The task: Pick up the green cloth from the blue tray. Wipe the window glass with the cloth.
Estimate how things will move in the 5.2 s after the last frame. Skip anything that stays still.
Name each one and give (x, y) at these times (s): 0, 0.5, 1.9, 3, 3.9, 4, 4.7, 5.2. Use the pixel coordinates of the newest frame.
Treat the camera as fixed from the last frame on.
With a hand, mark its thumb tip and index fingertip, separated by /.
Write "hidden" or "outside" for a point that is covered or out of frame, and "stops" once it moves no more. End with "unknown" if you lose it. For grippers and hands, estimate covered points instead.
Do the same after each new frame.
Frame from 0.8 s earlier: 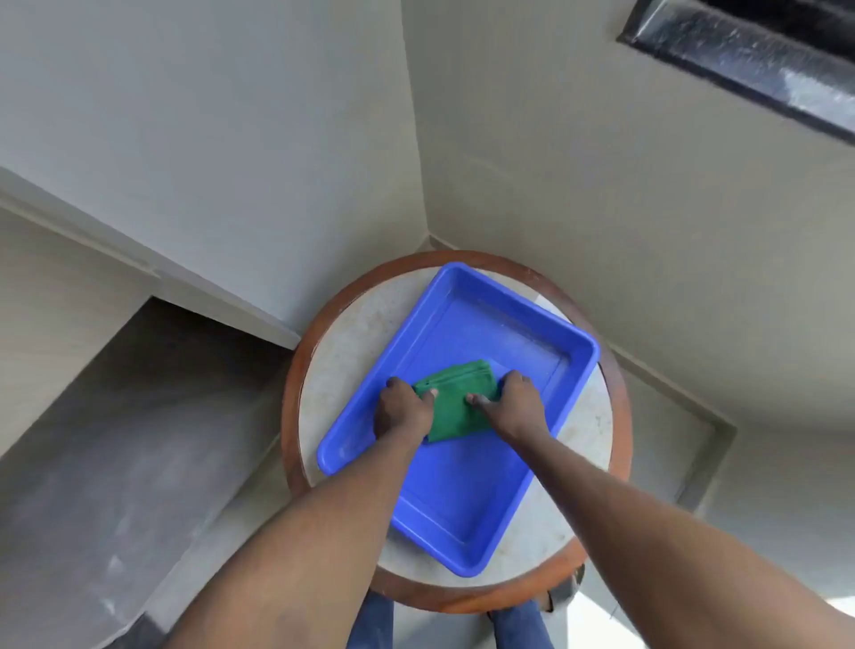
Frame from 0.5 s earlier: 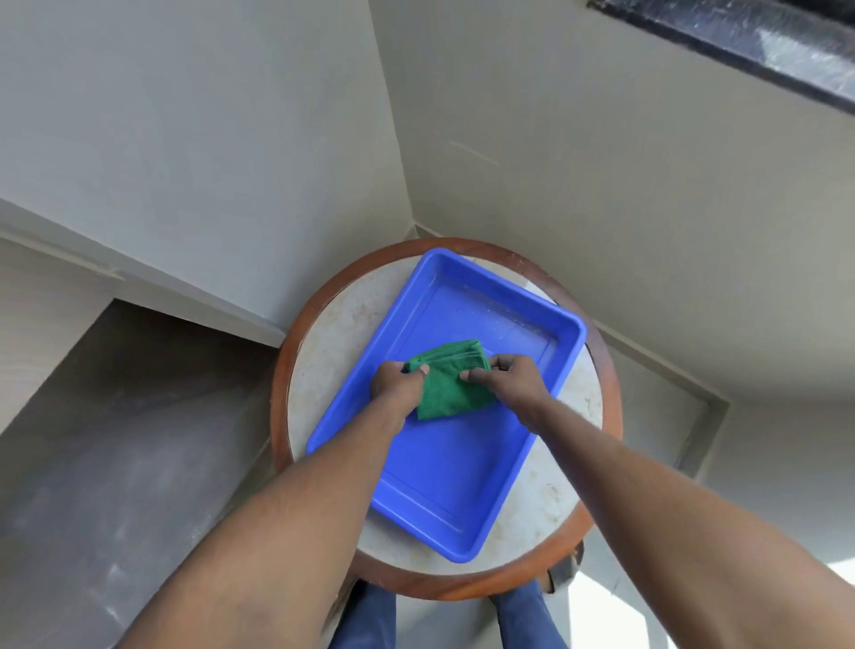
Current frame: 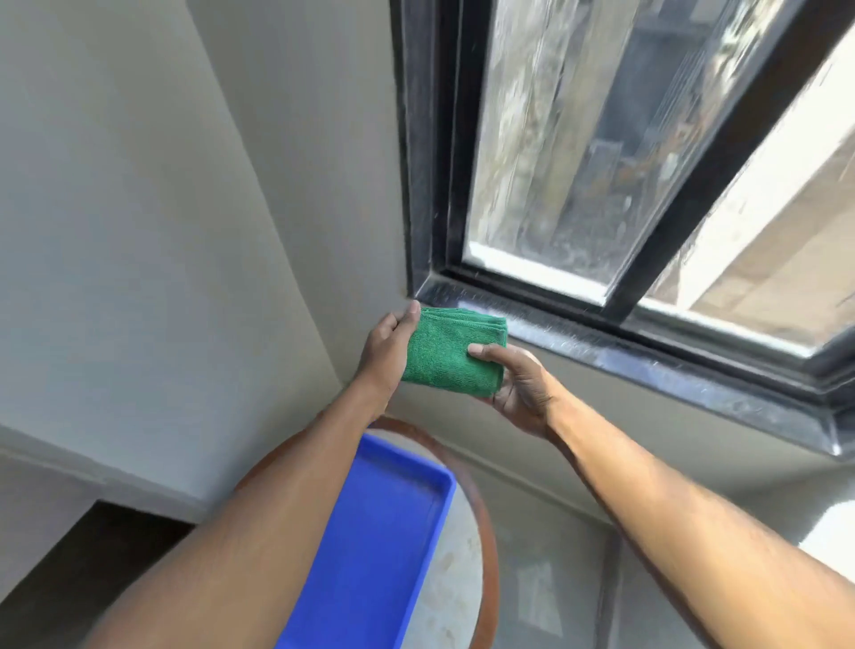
folded green cloth: (454, 351) outside outside hidden hidden hidden hidden outside
left hand: (422, 302)/(424, 326) outside outside outside unknown
right hand: (468, 357)/(456, 341) outside outside unknown

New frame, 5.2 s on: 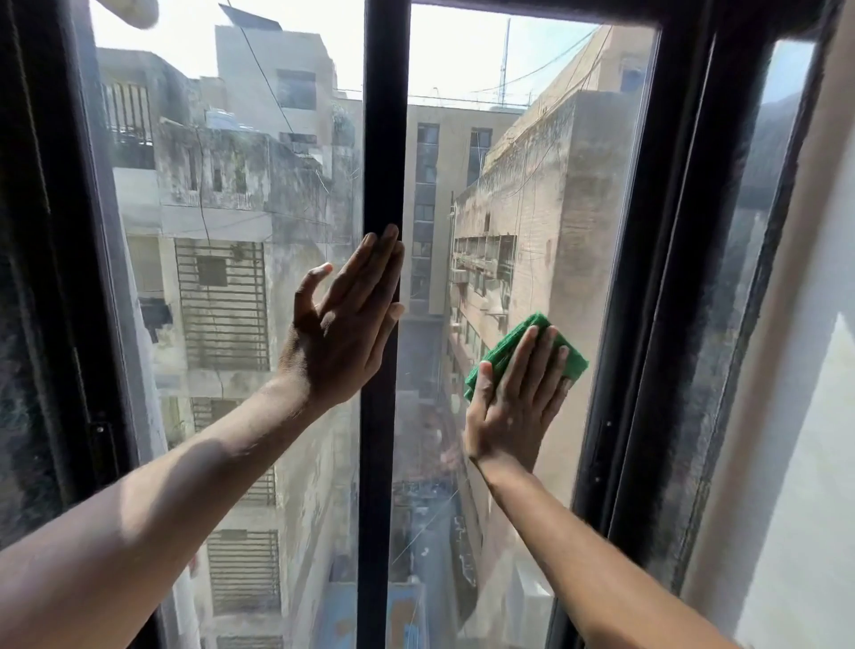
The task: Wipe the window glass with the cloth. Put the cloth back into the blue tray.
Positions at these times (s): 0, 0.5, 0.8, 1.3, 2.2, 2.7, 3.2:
folded green cloth: (526, 369) (532, 292) (443, 318) (523, 357) (248, 646) outside outside
left hand: (379, 300)/(386, 245) (377, 302)/(386, 247) (371, 295)/(390, 242) (373, 293)/(391, 243) (154, 536)/(158, 623) outside outside
right hand: (490, 362)/(539, 330) (482, 293)/(531, 256) (413, 355)/(413, 294) (519, 405)/(511, 331) (279, 572)/(276, 557) outside outside

